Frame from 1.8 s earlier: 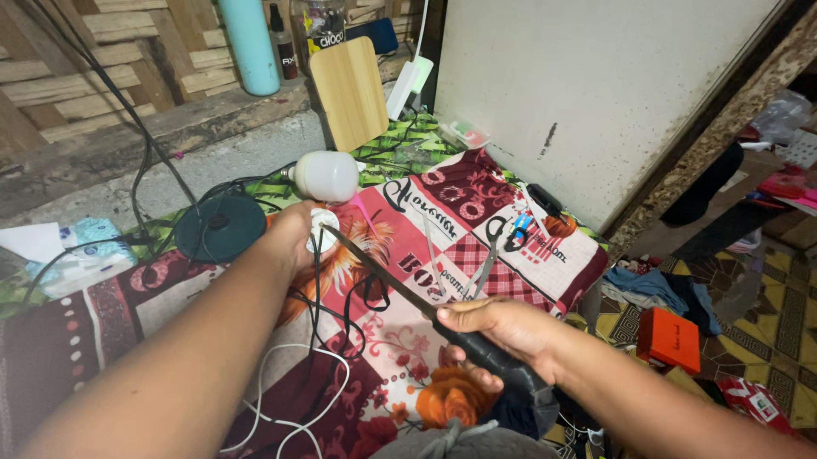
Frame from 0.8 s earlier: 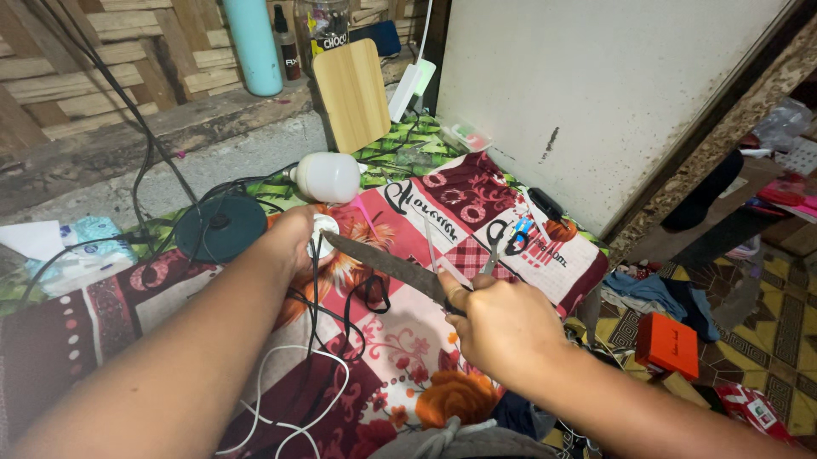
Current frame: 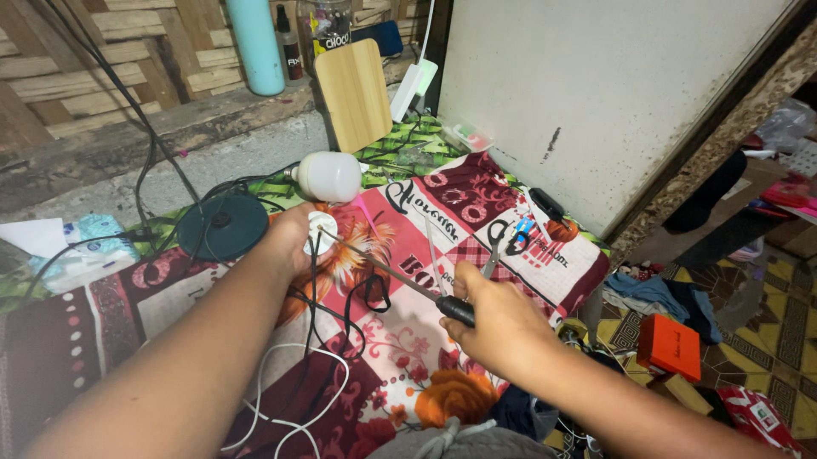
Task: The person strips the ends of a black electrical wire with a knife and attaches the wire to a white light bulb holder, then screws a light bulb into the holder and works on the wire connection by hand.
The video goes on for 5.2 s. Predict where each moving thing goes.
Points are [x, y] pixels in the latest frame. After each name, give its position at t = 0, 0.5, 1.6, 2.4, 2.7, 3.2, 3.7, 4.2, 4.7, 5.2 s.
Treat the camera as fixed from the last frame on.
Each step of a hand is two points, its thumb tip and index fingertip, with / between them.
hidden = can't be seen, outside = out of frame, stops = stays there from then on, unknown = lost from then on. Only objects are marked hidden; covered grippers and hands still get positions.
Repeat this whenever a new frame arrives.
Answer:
black-handled knife: [416, 287] [413, 290] [405, 274] [408, 274] [416, 286] [405, 279] [408, 275] [411, 270] [424, 288] [414, 315]
white light bulb holder: [320, 232] [327, 227] [312, 234] [313, 237] [317, 234] [314, 235] [322, 230] [320, 230] [308, 235] [369, 246]
black electrical wire: [315, 303] [318, 303] [312, 304] [312, 304] [314, 303] [312, 303] [314, 302] [313, 302] [313, 304] [352, 309]
left hand: [318, 207]/[330, 213] [321, 198]/[334, 207] [297, 207]/[310, 210] [299, 211]/[313, 217] [302, 211]/[318, 217] [305, 209]/[318, 215] [315, 204]/[326, 209] [312, 205]/[324, 212] [294, 214]/[307, 219] [366, 220]/[386, 226]
right hand: [449, 328]/[465, 292] [425, 319]/[451, 310] [445, 312]/[453, 277] [426, 292]/[448, 312] [431, 318]/[436, 298] [432, 286]/[449, 300] [425, 296]/[458, 289] [445, 303]/[458, 292] [442, 337]/[463, 310] [407, 257]/[408, 262]

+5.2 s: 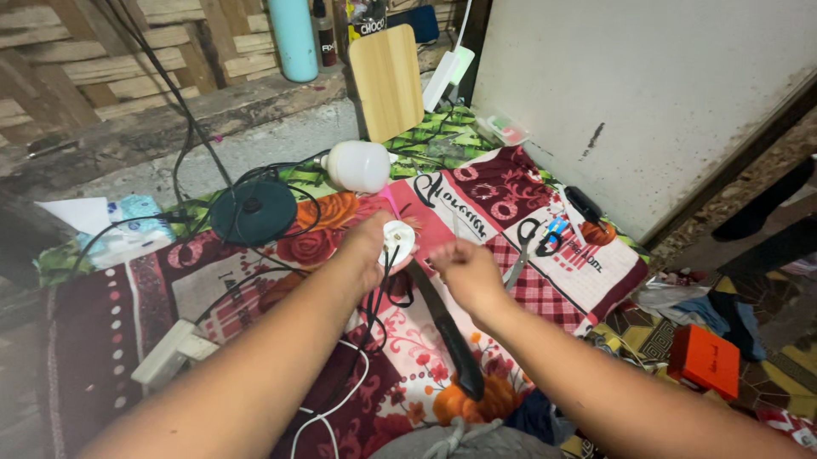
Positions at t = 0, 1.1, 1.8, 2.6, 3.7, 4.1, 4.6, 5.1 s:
white light bulb holder: [396, 242] [416, 242] [421, 254] stops
black electrical wire: [375, 306] [383, 322] [392, 327] [387, 334] [397, 319] stops
left hand: [394, 216]/[414, 223] [408, 222]/[418, 233] [412, 234]/[421, 247] stops
right hand: [434, 257]/[435, 261] [418, 245]/[423, 253] [421, 256]/[426, 263] stops

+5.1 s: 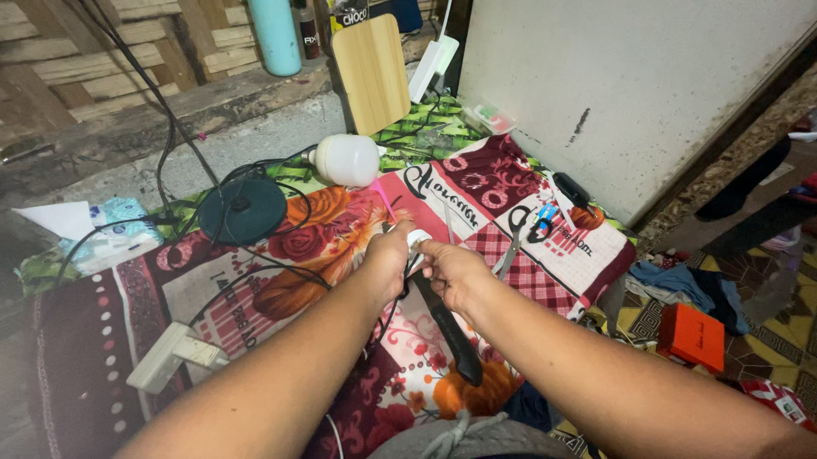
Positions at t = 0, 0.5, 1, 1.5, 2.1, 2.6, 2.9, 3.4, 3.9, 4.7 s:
black-handled knife: [434, 303] [434, 303] [434, 303] [434, 303] [434, 303] [434, 303] [434, 303] [434, 303] [426, 294] [446, 287]
white light bulb holder: [417, 241] [418, 238] [419, 237] [418, 248] [420, 242] [420, 237] [417, 238] [385, 243] [384, 254] [393, 257]
black electrical wire: [391, 312] [390, 312] [392, 310] [389, 321] [387, 320] [388, 315] [388, 315] [369, 310] stops
left hand: [410, 222]/[420, 234] [407, 217]/[417, 230] [409, 219]/[419, 234] [409, 228]/[417, 241] [408, 223]/[405, 237] [409, 218]/[416, 231] [405, 219]/[414, 231] [375, 218]/[388, 229] [377, 231]/[387, 240] [390, 229]/[398, 241]
right hand: [417, 244]/[424, 252] [418, 242]/[418, 248] [425, 245]/[422, 254] [419, 244]/[420, 256] [420, 243]/[420, 252] [423, 239]/[418, 249] [421, 239]/[416, 248] [441, 287]/[440, 288] [439, 339]/[455, 318] [467, 322]/[476, 297]

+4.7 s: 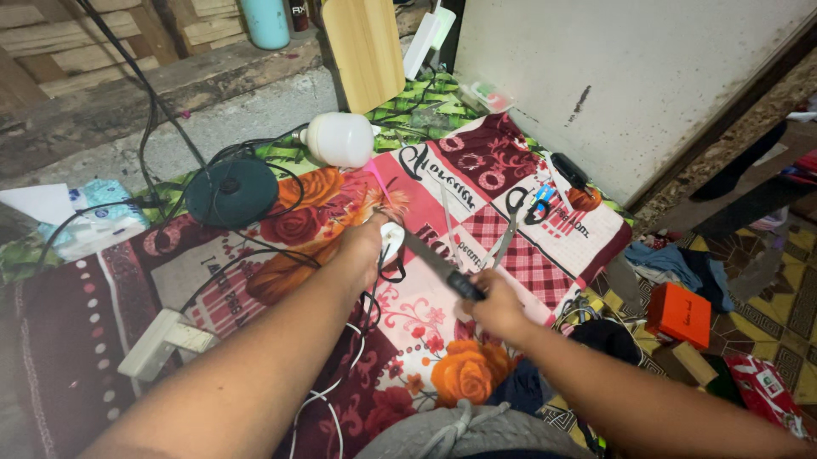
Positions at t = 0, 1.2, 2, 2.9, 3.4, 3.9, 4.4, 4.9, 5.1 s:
black-handled knife: [446, 272] [483, 342] [483, 342] [483, 342] [447, 287] [486, 322] [478, 347] [465, 328] [464, 324]
white light bulb holder: [391, 241] [406, 241] [401, 252] [414, 285] [405, 276] [413, 269] [419, 265] [421, 260] [418, 257]
black electrical wire: [369, 301] [399, 303] [396, 303] [396, 350] [327, 287] [364, 291] stops
left hand: [387, 212]/[396, 225] [399, 213]/[413, 220] [388, 221]/[394, 229] [413, 296]/[424, 290] [400, 269]/[397, 265] [438, 305]/[436, 307] [430, 301]/[430, 301] [434, 294]/[433, 294] [434, 287]/[433, 288]
right hand: [466, 306]/[475, 281] [418, 250]/[425, 252] [429, 257]/[420, 256] [461, 268]/[464, 257] [460, 316]/[457, 295] [485, 346]/[482, 340] [478, 381]/[483, 330] [475, 385]/[480, 329] [474, 377]/[477, 324]

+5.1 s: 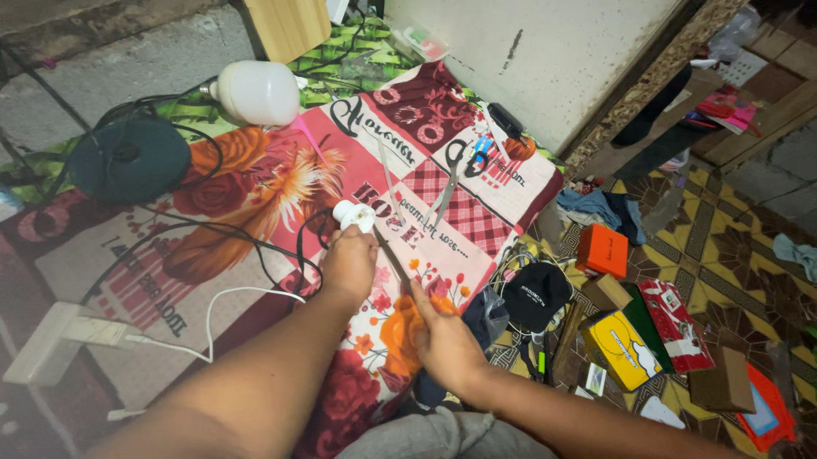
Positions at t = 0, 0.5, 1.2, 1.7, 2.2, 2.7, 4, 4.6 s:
black-handled knife: [405, 280] [403, 272] [407, 271] [419, 286] [422, 285] [433, 286] [426, 289] [424, 284]
right hand: [420, 331]/[420, 279] [423, 330]/[416, 276] [421, 330]/[417, 273] [443, 344]/[433, 286] [435, 335]/[430, 277] [450, 332]/[442, 277] [441, 338]/[432, 282] [441, 335]/[432, 279]

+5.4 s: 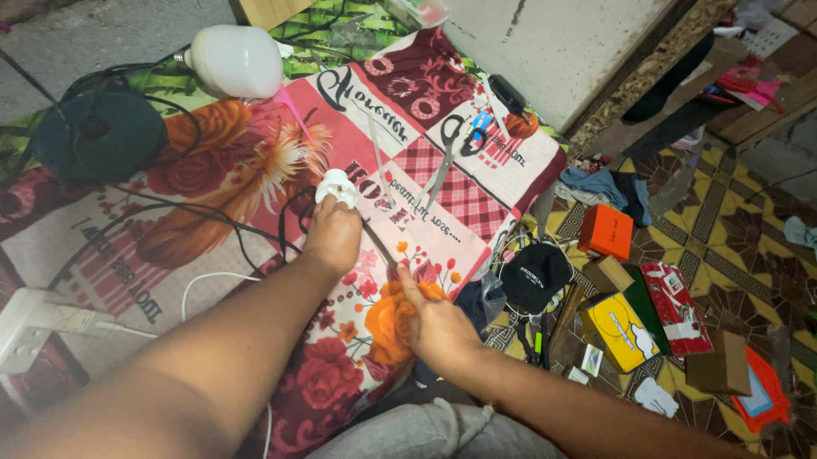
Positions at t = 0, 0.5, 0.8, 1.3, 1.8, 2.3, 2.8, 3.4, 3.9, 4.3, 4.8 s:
black-handled knife: [394, 266] [396, 261] [415, 265] [407, 269] [402, 275] [399, 271] [399, 271] [398, 267] [399, 266] [395, 262] [393, 257]
right hand: [418, 324]/[408, 264] [421, 310]/[405, 256] [444, 314]/[429, 261] [436, 325]/[424, 268] [430, 327]/[418, 268] [425, 326]/[416, 270] [424, 327]/[416, 270] [426, 323]/[414, 264] [425, 318]/[409, 260] [425, 318]/[409, 261] [421, 312]/[405, 255]

